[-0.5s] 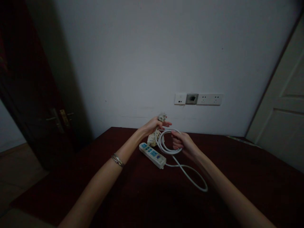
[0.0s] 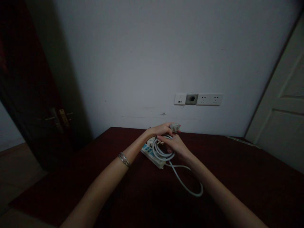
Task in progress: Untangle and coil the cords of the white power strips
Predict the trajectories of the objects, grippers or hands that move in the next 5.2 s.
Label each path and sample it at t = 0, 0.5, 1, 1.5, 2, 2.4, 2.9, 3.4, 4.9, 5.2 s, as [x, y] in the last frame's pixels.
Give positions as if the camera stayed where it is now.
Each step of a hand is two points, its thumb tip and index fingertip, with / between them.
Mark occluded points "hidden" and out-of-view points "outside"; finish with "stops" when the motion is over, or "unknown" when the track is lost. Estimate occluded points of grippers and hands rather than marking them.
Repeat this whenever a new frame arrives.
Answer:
left hand: [172, 136]/[181, 130] [170, 138]/[170, 137] [170, 128]/[167, 131] [176, 132]/[174, 136] [177, 130]/[177, 136] [176, 129]/[174, 135] [173, 129]/[170, 135] [164, 120]/[161, 132] [160, 116]/[172, 126] [177, 133]/[176, 130]
right hand: [158, 137]/[162, 139] [171, 127]/[175, 135] [177, 124]/[176, 120] [182, 120]/[180, 122] [184, 119]/[184, 124] [178, 122]/[178, 124] [179, 123]/[182, 129] [176, 123]/[173, 125] [178, 123]/[178, 132] [183, 122]/[182, 130]

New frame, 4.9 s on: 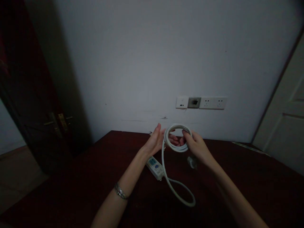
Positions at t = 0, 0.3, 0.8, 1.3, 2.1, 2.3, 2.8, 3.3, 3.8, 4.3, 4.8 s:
white power strip with blue sockets and cord: [154, 167] [155, 166] [156, 166] [155, 165] [154, 164] [153, 165] [153, 166] [153, 166] [153, 162] [146, 156] [151, 158]
left hand: [162, 124]/[176, 135] [181, 143]/[179, 139] [168, 131]/[168, 137] [165, 130]/[165, 135] [169, 137]/[165, 136] [169, 144]/[167, 144] [167, 149]/[168, 152] [169, 145]/[173, 143] [162, 129]/[161, 127] [181, 177]/[167, 172] [173, 135]/[176, 141]
right hand: [182, 131]/[182, 141] [187, 129]/[186, 139] [179, 134]/[179, 142] [170, 139]/[168, 142] [183, 180]/[177, 177] [182, 170]/[173, 166] [176, 162]/[168, 163] [173, 166]/[163, 162] [171, 152]/[163, 146] [174, 141]/[170, 134] [176, 140]/[173, 134]

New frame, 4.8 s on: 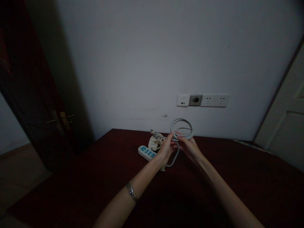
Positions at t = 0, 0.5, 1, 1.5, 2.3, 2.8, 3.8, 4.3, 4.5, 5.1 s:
white power strip with blue sockets and cord: [151, 155] [151, 155] [149, 154] [149, 154] [149, 154] [156, 161] [151, 157] [184, 154] [194, 161] [199, 158]
left hand: [173, 133]/[176, 139] [172, 135]/[173, 134] [168, 137]/[168, 136] [174, 137]/[173, 139] [175, 140]/[174, 135] [169, 134]/[167, 134] [157, 121]/[154, 120] [136, 117]/[135, 115] [142, 123]/[141, 123] [147, 133]/[152, 130]
right hand: [176, 137]/[173, 131] [172, 139]/[168, 135] [173, 137]/[173, 135] [178, 132]/[178, 135] [179, 132]/[179, 130] [178, 133]/[174, 130] [152, 165]/[148, 155] [174, 140]/[171, 134] [176, 144]/[172, 140] [172, 149]/[171, 142]

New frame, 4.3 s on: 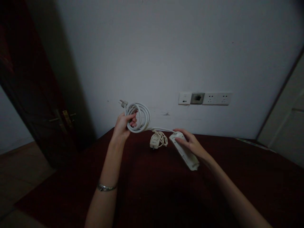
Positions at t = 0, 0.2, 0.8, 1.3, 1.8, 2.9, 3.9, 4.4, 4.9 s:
white power strip with blue sockets and cord: [185, 151] [195, 159] [201, 156] [187, 159] [182, 164] [182, 170] [176, 170] stops
left hand: [137, 115]/[136, 113] [143, 121]/[142, 121] [149, 131]/[153, 129] [145, 132]/[150, 132] [142, 132]/[148, 132] [149, 137]/[155, 138] [165, 147]/[171, 137] [161, 145]/[161, 146] [162, 140]/[160, 145]
right hand: [176, 138]/[173, 132] [178, 142]/[173, 138] [173, 147]/[172, 140] [166, 154]/[162, 146] [162, 159]/[157, 153] [165, 167]/[157, 159] [171, 151]/[170, 151] [166, 148]/[167, 151] [164, 151]/[165, 152]

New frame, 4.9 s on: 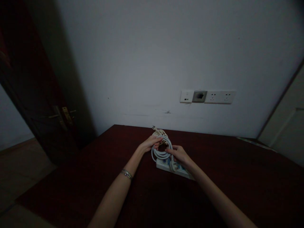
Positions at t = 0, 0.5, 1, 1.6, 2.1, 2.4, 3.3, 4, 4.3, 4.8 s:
white power strip with blue sockets and cord: [177, 168] [176, 169] [178, 170] [176, 168] [176, 169] [179, 169] [183, 170] [185, 170] [183, 169] [180, 169]
left hand: [164, 138]/[161, 143] [163, 143]/[163, 144] [161, 143]/[161, 143] [158, 146]/[159, 145] [158, 145]/[156, 143] [160, 144]/[157, 143] [163, 141]/[161, 139] [160, 139]/[160, 137] [159, 139]/[159, 136] [157, 139]/[156, 136]
right hand: [166, 149]/[166, 150] [168, 147]/[167, 148] [167, 149]/[168, 148] [174, 145]/[178, 151] [173, 146]/[173, 143] [171, 143]/[173, 141] [172, 144]/[175, 142] [175, 149]/[172, 137] [177, 150]/[174, 147] [188, 148]/[185, 148]

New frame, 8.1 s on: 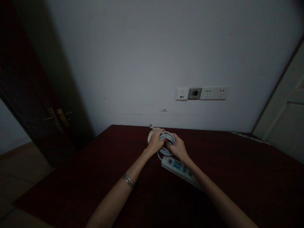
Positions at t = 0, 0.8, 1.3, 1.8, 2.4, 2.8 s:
left hand: [163, 139]/[167, 132] [157, 140]/[157, 139] [161, 140]/[163, 139] [161, 146]/[164, 143] [166, 152]/[167, 150] [165, 156]/[166, 154]
right hand: [168, 144]/[166, 135] [172, 146]/[163, 143] [172, 141]/[165, 147] [167, 147]/[164, 146] [168, 151]/[168, 152] [172, 156]/[172, 159]

